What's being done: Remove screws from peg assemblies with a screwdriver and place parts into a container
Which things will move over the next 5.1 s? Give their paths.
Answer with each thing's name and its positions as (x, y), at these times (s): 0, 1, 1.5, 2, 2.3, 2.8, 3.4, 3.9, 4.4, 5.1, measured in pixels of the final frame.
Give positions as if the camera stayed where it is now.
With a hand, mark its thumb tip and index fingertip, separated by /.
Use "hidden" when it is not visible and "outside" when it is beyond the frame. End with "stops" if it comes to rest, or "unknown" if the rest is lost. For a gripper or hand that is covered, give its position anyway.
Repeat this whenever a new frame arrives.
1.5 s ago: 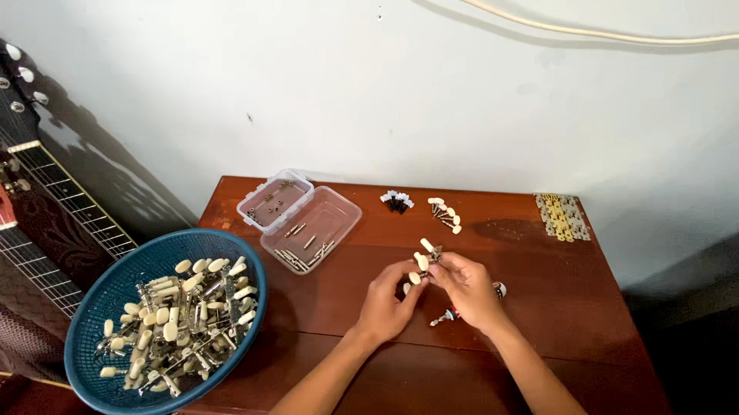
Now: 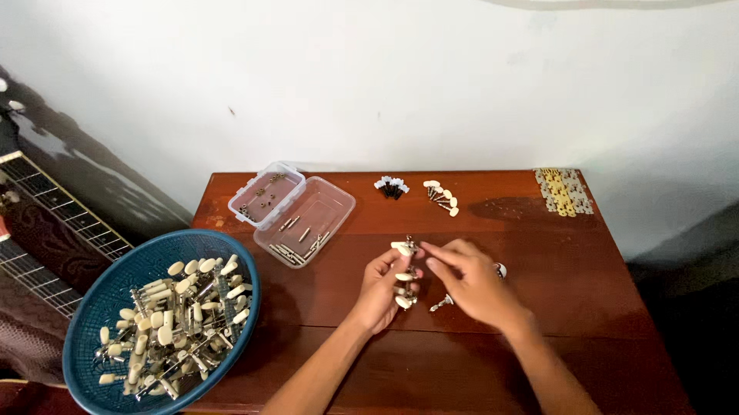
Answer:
three-peg guitar tuner assembly: (408, 273) (395, 277) (396, 280) (399, 283) (398, 284) (397, 284) (396, 287) (396, 284) (393, 279) (388, 279)
left hand: (410, 255)/(419, 255) (402, 253)/(416, 250) (405, 254)/(417, 254) (409, 259)/(415, 268) (408, 259)/(417, 265) (405, 259)/(417, 264) (411, 256)/(411, 294) (406, 256)/(411, 286) (403, 250)/(410, 275) (395, 251)/(414, 254)
right hand: (435, 261)/(427, 244) (478, 289)/(475, 271) (470, 291)/(467, 275) (465, 292)/(455, 289) (460, 291)/(454, 283) (463, 289)/(459, 305) (454, 294)/(452, 281) (461, 284)/(456, 274) (454, 288)/(458, 279) (462, 289)/(475, 266)

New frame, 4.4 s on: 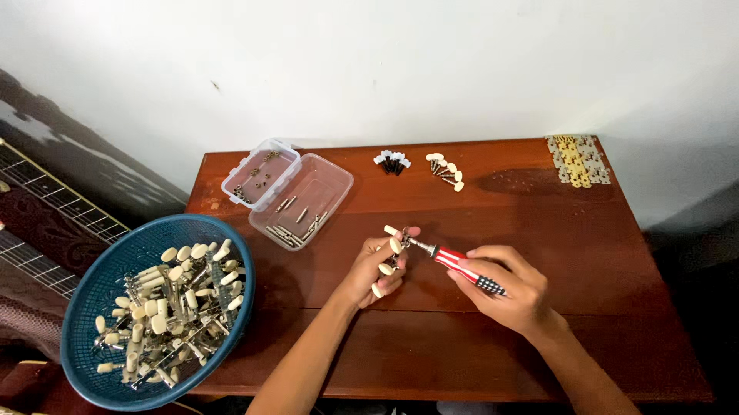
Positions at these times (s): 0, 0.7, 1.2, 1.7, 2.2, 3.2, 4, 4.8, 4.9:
American-flag screwdriver: (462, 266) (468, 256) (459, 245) (464, 238) (463, 236) (466, 229) (475, 230) (469, 228) (467, 229)
left hand: (402, 230)/(410, 257) (395, 231)/(415, 233) (386, 227)/(407, 221) (391, 229)/(411, 225) (390, 228)/(409, 221) (396, 227)/(414, 218) stops
right hand: (457, 270)/(460, 261) (465, 271)/(479, 246) (473, 275)/(484, 233) (498, 251)/(499, 220) (495, 247)/(508, 215) (513, 241)/(516, 210) (516, 239)/(516, 212) (506, 243)/(514, 210) (504, 246)/(509, 214)

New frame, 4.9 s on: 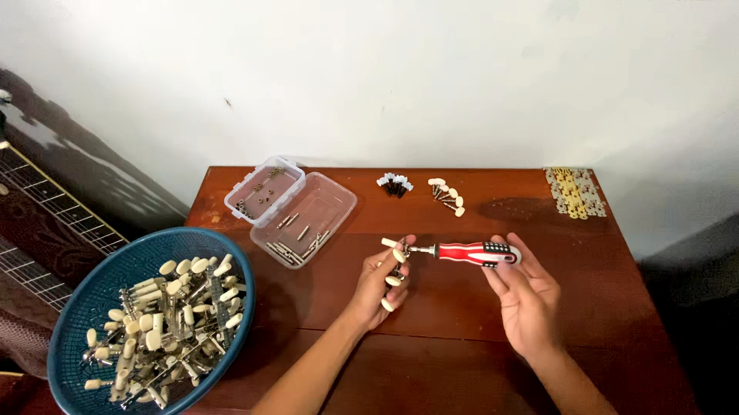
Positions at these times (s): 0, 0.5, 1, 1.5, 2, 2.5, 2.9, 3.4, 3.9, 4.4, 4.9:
American-flag screwdriver: (468, 252) (467, 257) (466, 253) (467, 257) (468, 257) (459, 260) (465, 269) (467, 271) (462, 270) (457, 273) (458, 277)
left hand: (400, 246)/(417, 238) (399, 245)/(416, 238) (397, 245)/(414, 237) (397, 246)/(415, 238) (401, 246)/(419, 244) (394, 243)/(412, 236) (402, 248)/(418, 248) (403, 248)/(411, 270) (403, 249)/(413, 268) (397, 246)/(406, 264) (401, 248)/(403, 277)
right hand: (503, 271)/(509, 239) (505, 267)/(506, 240) (509, 268)/(512, 243) (505, 268)/(507, 239) (502, 269)/(504, 238) (489, 275)/(486, 246) (477, 272)/(473, 263) (476, 274)/(476, 264) (492, 268)/(479, 257) (502, 266)/(471, 258) (481, 284)/(463, 271)

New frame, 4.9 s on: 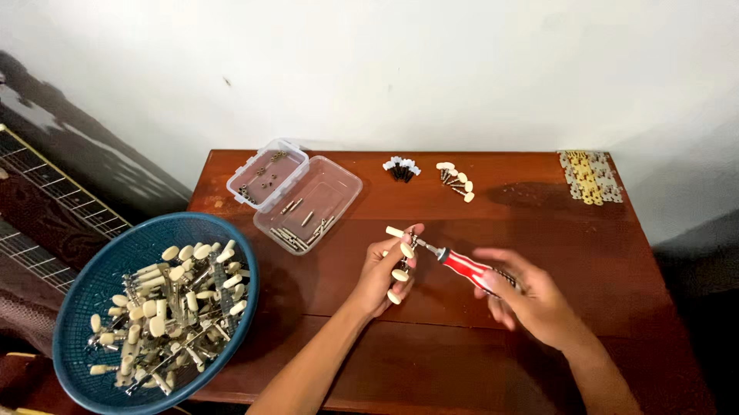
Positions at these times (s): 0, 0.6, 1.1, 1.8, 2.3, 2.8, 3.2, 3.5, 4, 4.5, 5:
three-peg guitar tuner assembly: (403, 266) (412, 274) (413, 273) (408, 271) (397, 258) (395, 254) (412, 281) (416, 293) (365, 238) (343, 236) (354, 240)
American-flag screwdriver: (469, 267) (485, 272) (480, 276) (476, 274) (478, 266) (483, 261) (495, 267) stops
string post with white roller: (395, 232) (406, 239) (407, 238) (402, 235) (386, 226) (383, 222) (417, 247) (426, 257) (434, 269) hidden hidden
left hand: (408, 236)/(410, 266) (418, 244)/(419, 275) (419, 244)/(419, 276) (415, 242)/(417, 271) (401, 230)/(417, 222) (393, 225)/(405, 214) (425, 253)/(438, 251) (436, 272)/(447, 269) (361, 217)/(370, 200) (327, 211)/(338, 194) (344, 213)/(348, 193)
right hand: (492, 274)/(472, 260) (478, 289)/(482, 262) (469, 292)/(482, 273) (470, 284)/(472, 272) (476, 276)/(481, 267) (475, 271)/(487, 255) (453, 256)/(449, 236) (428, 264)/(424, 260) (437, 271)/(436, 270) (410, 279)/(413, 273) (400, 277)/(401, 270)

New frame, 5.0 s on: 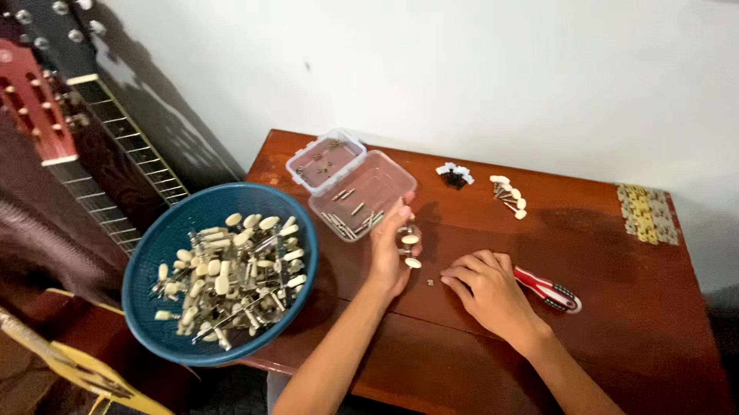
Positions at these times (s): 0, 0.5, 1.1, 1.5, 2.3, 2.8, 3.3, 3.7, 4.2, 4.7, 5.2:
three-peg guitar tuner assembly: (409, 236) (402, 235) (411, 241) (417, 245) (403, 238) (402, 235) (406, 237) (407, 238) (408, 243) (408, 258) (408, 245)
small metal gear: (431, 282) (431, 282) (431, 282) (431, 282) (431, 282) (429, 284) (452, 286) (442, 271) (351, 179) (317, 173) hidden
tiny metal screw: (443, 280) (443, 280) (445, 221) (321, 164) hidden hidden hidden hidden hidden hidden hidden
left hand: (406, 209)/(408, 190) (399, 207)/(406, 194) (411, 211)/(415, 196) (414, 216)/(420, 212) (399, 203)/(404, 223) (398, 204)/(404, 200) (402, 207)/(409, 201) (403, 208)/(410, 202) (400, 215)/(406, 219) (387, 209)/(400, 221) (393, 214)/(402, 220)
right hand: (445, 280)/(446, 273) (449, 280)/(444, 263) (445, 229)/(442, 219) (325, 164)/(322, 165) (411, 183)/(410, 177) (438, 291)/(437, 283) (453, 289)/(456, 284) (453, 279)/(446, 267) (347, 184)/(350, 181) (317, 173)/(317, 175) (315, 173)/(323, 173)

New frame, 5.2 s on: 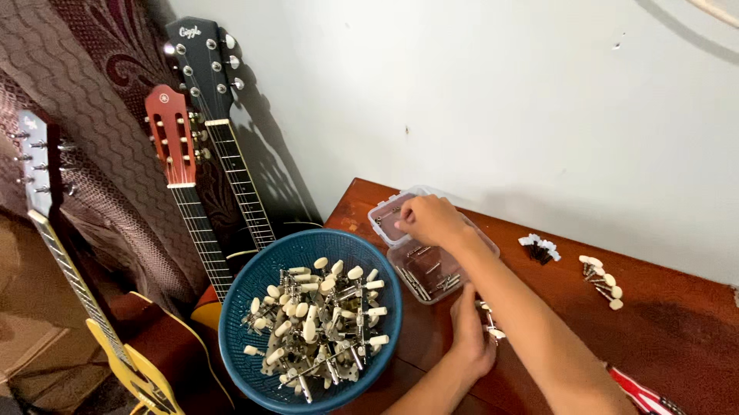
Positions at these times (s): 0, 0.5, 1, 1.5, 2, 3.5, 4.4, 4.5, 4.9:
three-peg guitar tuner assembly: (490, 317) (489, 312) (490, 312) (518, 339) (525, 347) (561, 365) (564, 334) (556, 329) (553, 324)
string post with white roller: (564, 360) (564, 360) (563, 361) (577, 310) (451, 262) (463, 283) stops
left hand: (476, 280)/(485, 288) (488, 277)/(493, 277) (488, 278)/(493, 272) (545, 316)/(532, 300) (557, 345)/(552, 331) (560, 346)/(550, 334) (542, 316)/(565, 322) (556, 333)/(557, 312) (555, 322)/(545, 290)
right hand: (400, 227)/(407, 227) (553, 325)/(555, 317) (572, 372)/(573, 364) (578, 320)/(577, 308) (451, 266)/(452, 265) (588, 364)/(594, 346) (603, 346)/(596, 335) (605, 345)/(603, 325) (570, 364)/(567, 338)

